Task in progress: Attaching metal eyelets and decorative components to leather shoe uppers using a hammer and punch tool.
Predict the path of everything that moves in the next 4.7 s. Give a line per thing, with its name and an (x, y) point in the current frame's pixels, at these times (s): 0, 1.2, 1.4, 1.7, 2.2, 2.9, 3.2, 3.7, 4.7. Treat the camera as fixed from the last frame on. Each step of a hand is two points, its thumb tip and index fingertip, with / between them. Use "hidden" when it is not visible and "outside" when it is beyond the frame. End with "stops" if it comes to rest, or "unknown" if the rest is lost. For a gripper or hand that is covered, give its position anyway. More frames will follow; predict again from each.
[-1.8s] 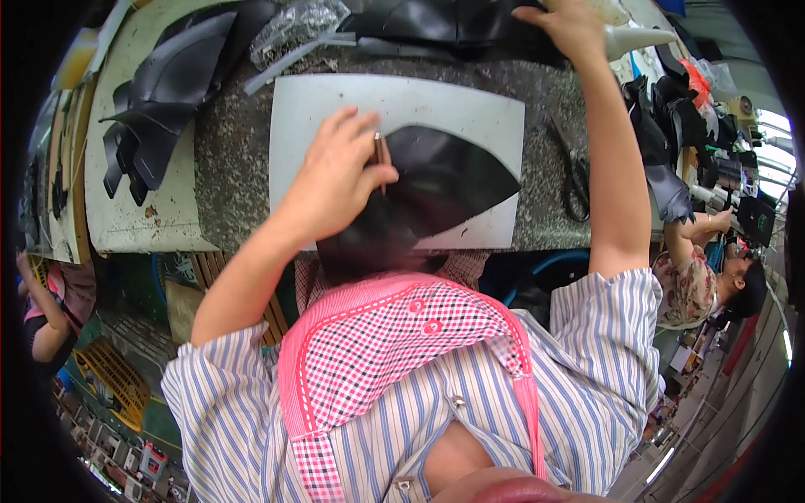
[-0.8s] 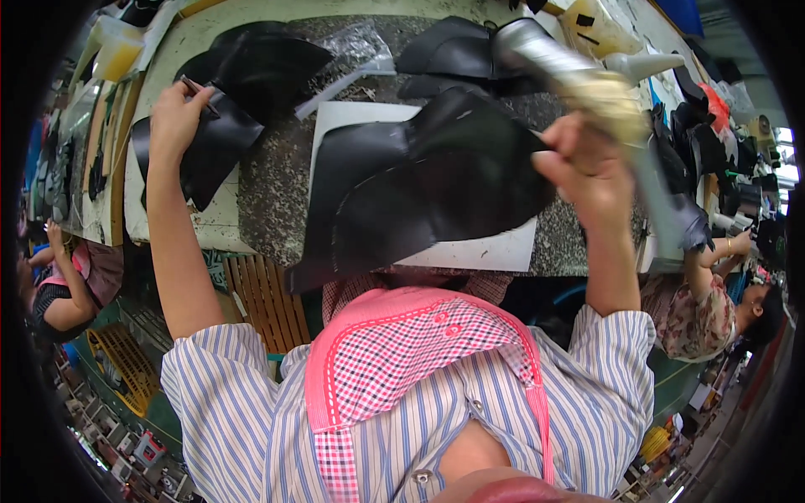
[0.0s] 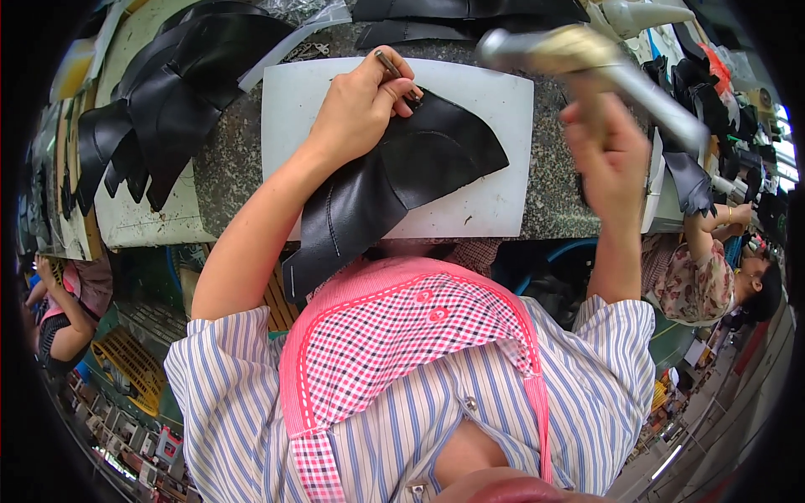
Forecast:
wooden-handled hammer: (585, 75) outside outside outside (555, 31) (563, 93) (568, 30) (705, 26) outside
metal punch rod: (395, 73) (392, 152) (252, 67) (147, 17) (358, 56) (338, 79) (344, 77) (394, 78) (429, 109)
black leather shoe upper: (396, 176) (415, 188) (302, 83) (181, 77) stops
black leather shoe upper: (459, 8) (459, 8) outside outside (430, 119) (429, 128) (432, 126) (443, 125) (444, 137)
left hand: (408, 81)/(407, 83) (397, 178)/(393, 168) (270, 75)/(260, 73) (162, 22)/(160, 22) (381, 64)/(376, 49) (350, 80)/(350, 81) (356, 78)/(358, 82) (376, 97)/(369, 89) (435, 116)/(428, 107)
right hand: (572, 125)/(572, 118) outside outside outside (525, 81)/(538, 77) (539, 125)/(545, 106) (565, 103)/(559, 75) (578, 67)/(568, 36) outside

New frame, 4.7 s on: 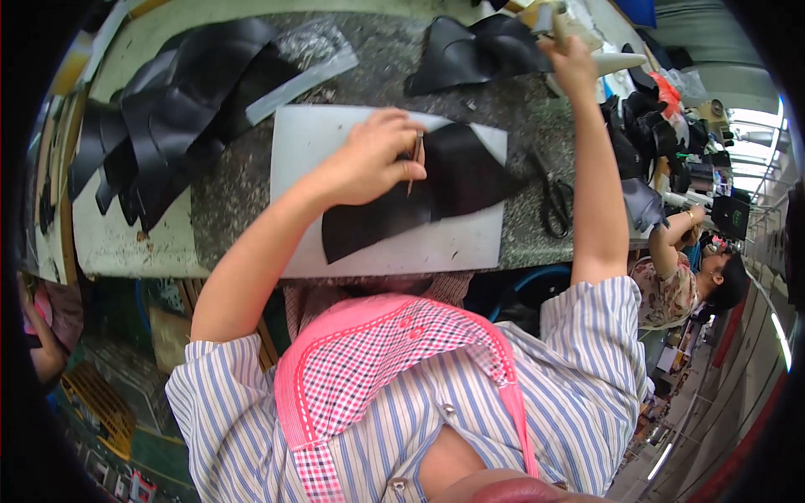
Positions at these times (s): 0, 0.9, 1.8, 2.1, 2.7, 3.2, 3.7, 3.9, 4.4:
wooden-handled hammer: (556, 25) (596, 116) (664, 169) (534, 136) (545, 125) (560, 158) stops
metal punch rod: (414, 161) (399, 73) (417, 121) (393, 119) (394, 123) (399, 151) (412, 134) (415, 147) (427, 189)
black leather shoe upper: (428, 186) hidden hidden hidden (375, 22) stops
black leather shoe upper: (478, 53) (416, 186) (393, 202) (387, 208) (391, 210) (401, 229) stops
small metal eyelet fitting: hidden hidden hidden hidden hidden hidden hidden (453, 147) (455, 185)
left hand: (420, 167)/(413, 159) (418, 99)/(421, 77) (417, 137)/(410, 134) (406, 135)/(400, 133) (409, 140)/(401, 141) (413, 150)/(414, 149) (440, 137)/(435, 122) (455, 160)/(441, 146) (456, 200)/(447, 191)
right hand: (540, 45)/(562, 45) (511, 161)/(537, 150) (608, 186)/(586, 158) (538, 171)/(532, 153) (545, 142)/(557, 135) (466, 101)/(475, 92) (483, 107)/(476, 97) (468, 146)/(474, 135) (461, 190)/(468, 178)

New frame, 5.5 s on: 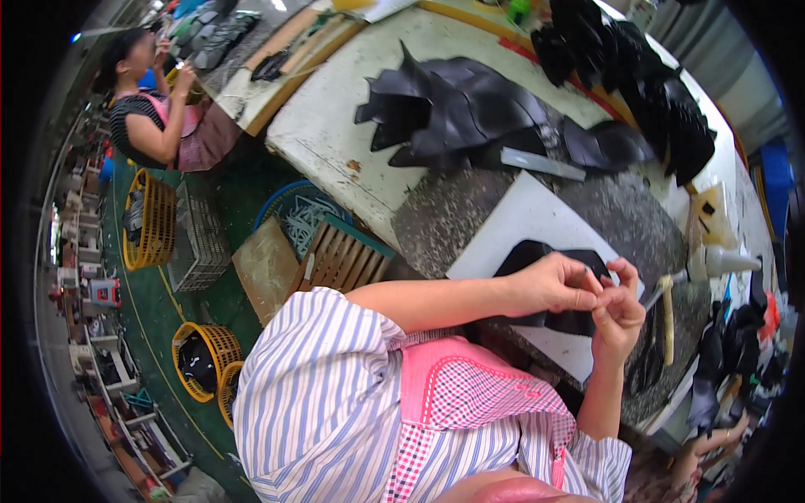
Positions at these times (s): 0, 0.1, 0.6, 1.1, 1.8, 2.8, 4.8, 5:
metal punch rod: (584, 273) (581, 269) (535, 237) (573, 221) (567, 253) (565, 303) (517, 179) (531, 192)
black leather shoe upper: (604, 143) (604, 143) hidden hidden hidden hidden (563, 132) (553, 237)
black leather shoe upper: (547, 283) (547, 283) (547, 283) (547, 283) (527, 308) (555, 320) (649, 214) (649, 214)
small metal eyelet fitting: hidden hidden (576, 276) (617, 281) (566, 286) (575, 301) (681, 214) (681, 214)
left hand: (596, 302)/(598, 302) (592, 300)/(597, 296) (546, 259)/(551, 223) (568, 244)/(582, 214) (563, 288)/(575, 263) (569, 293)/(577, 289) (535, 141)/(557, 129) (480, 276)/(497, 266)
right hand: (592, 308)/(598, 305) (591, 302)/(596, 304) (581, 281)/(586, 274) (617, 283)/(625, 279) (574, 290)/(581, 286) (583, 301)/(592, 297) (550, 189)/(550, 179) (549, 186)/(548, 178)

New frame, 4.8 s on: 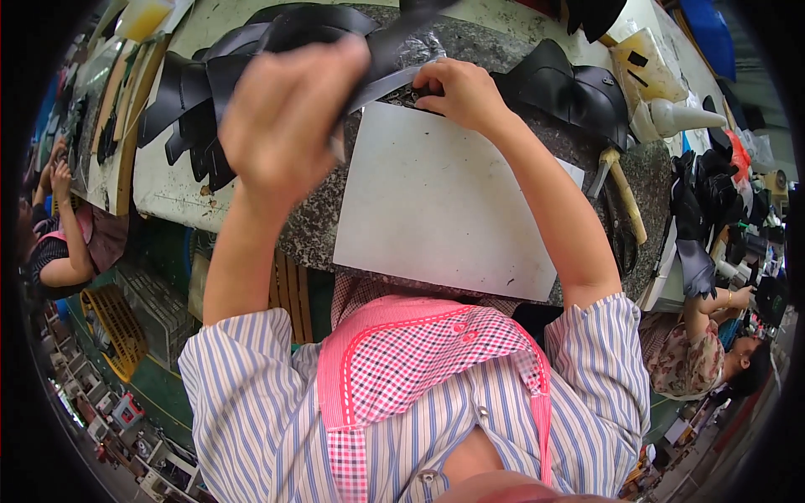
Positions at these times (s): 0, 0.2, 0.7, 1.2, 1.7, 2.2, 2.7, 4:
metal punch rod: (337, 145) (365, 150) (431, 166) (445, 178) (426, 190) (379, 192) (375, 169) (361, 188)
black leather shoe upper: (384, 44) (444, 165) (460, 144) (460, 144) (460, 144) (460, 144) (456, 152) (450, 150)
small metal eyelet fitting: hidden hidden (549, 152) (508, 190) (462, 219) (437, 196) (399, 185) (406, 195)
left hand: (345, 78)/(362, 48) (377, 249)/(387, 231) (500, 180)/(498, 142) (497, 190)/(498, 188) (464, 205)/(471, 203) (433, 195)/(420, 159) (399, 196)/(379, 143) (406, 210)/(395, 191)
right hand: (428, 102)/(424, 91) (427, 98)/(422, 90) (563, 150)/(565, 134) (512, 197)/(518, 182) (468, 219)/(477, 213) (452, 201)/(452, 196) (407, 189)/(408, 178) (410, 201)/(420, 188)

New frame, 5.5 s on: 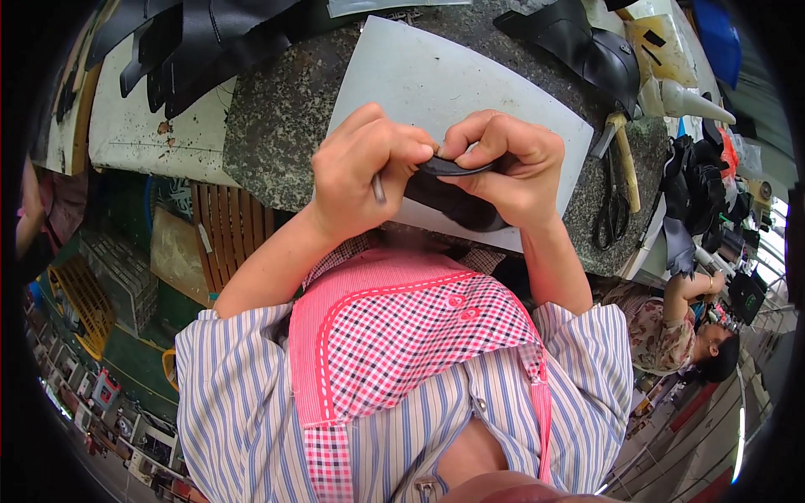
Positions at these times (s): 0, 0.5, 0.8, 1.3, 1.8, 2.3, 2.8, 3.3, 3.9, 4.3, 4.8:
metal punch rod: (379, 187) (383, 161) (393, 55) (333, 23) (262, 15) (218, 16) (270, 2) outside (374, 3) outside (441, 17)
black leather shoe upper: (220, 38) (220, 38) (220, 38) (220, 38) (220, 38) outside (442, 132) (424, 164) stops
black leather shoe upper: (455, 189) (461, 200) (487, 133) (495, 66) outside outside outside outside hidden hidden hidden
black leather shoe upper: (581, 48) (581, 48) (581, 48) (581, 48) (581, 48) (604, 38) (638, 135) stops
clear plastic zip bag: (390, 4) (390, 4) (390, 4) (390, 4) (390, 4) (390, 4) (390, 4) outside outside stops
small metal eyelet fitting: (438, 153) (447, 154) (478, 85) (424, 36) hidden hidden hidden hidden hidden hidden hidden
left hand: (415, 148)/(420, 149) (433, 157)/(427, 152) (466, 83)/(458, 70) (412, 33)/(405, 18) (237, 66)/outside (212, 31)/outside (384, 155)/(421, 130) (364, 2)/outside (376, 10)/(375, 4) outside (453, 31)/(456, 11)
right hand: (453, 180)/(466, 164) (452, 179)/(479, 160) (500, 77)/(505, 44) (544, 81)/(550, 42) (598, 7)/outside (641, 103)/(629, 79) (472, 53)/(463, 10) outside (465, 60)/(473, 40) (480, 54)/(486, 31) (505, 50)/(504, 40)

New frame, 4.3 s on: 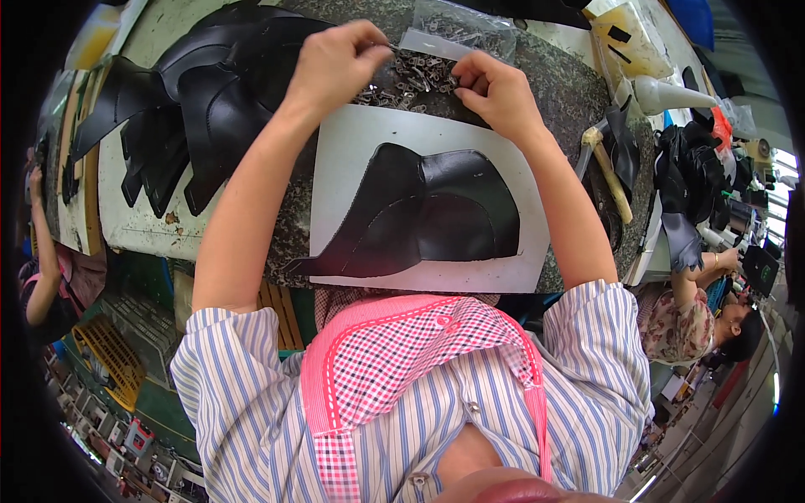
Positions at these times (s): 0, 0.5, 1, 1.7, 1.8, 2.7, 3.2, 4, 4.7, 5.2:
metal punch rod: (384, 47) (407, 75) (414, 86) (418, 184) (420, 199) (434, 150) (435, 157) (420, 195) (443, 260) (426, 262)
black leather shoe upper: (421, 211) (421, 211) (421, 211) (421, 211) (421, 211) (411, 222) (415, 226) (419, 250) (451, 254) (445, 253)
small metal eyelet fitting: hidden (465, 92) (472, 112) (465, 222) (465, 239) (462, 179) (465, 178) (464, 204) hidden hidden
left hand: (389, 55)/(387, 45) (421, 87)/(420, 65) (465, 116)/(451, 115) (464, 215)/(464, 208) (468, 234)/(470, 218) (447, 188)/(437, 149) (450, 191)/(437, 155) (454, 215)/(439, 195) (459, 239)/(460, 227) (444, 242)/(459, 229)
right hand: (454, 96)/(455, 72) (474, 92)/(472, 82) (473, 127)/(475, 109) (458, 230)/(474, 214) (458, 236)/(476, 228) (469, 183)/(476, 175) (469, 181)/(479, 174) (468, 207)/(468, 180) (476, 233)/(488, 219) (481, 251)/(498, 248)

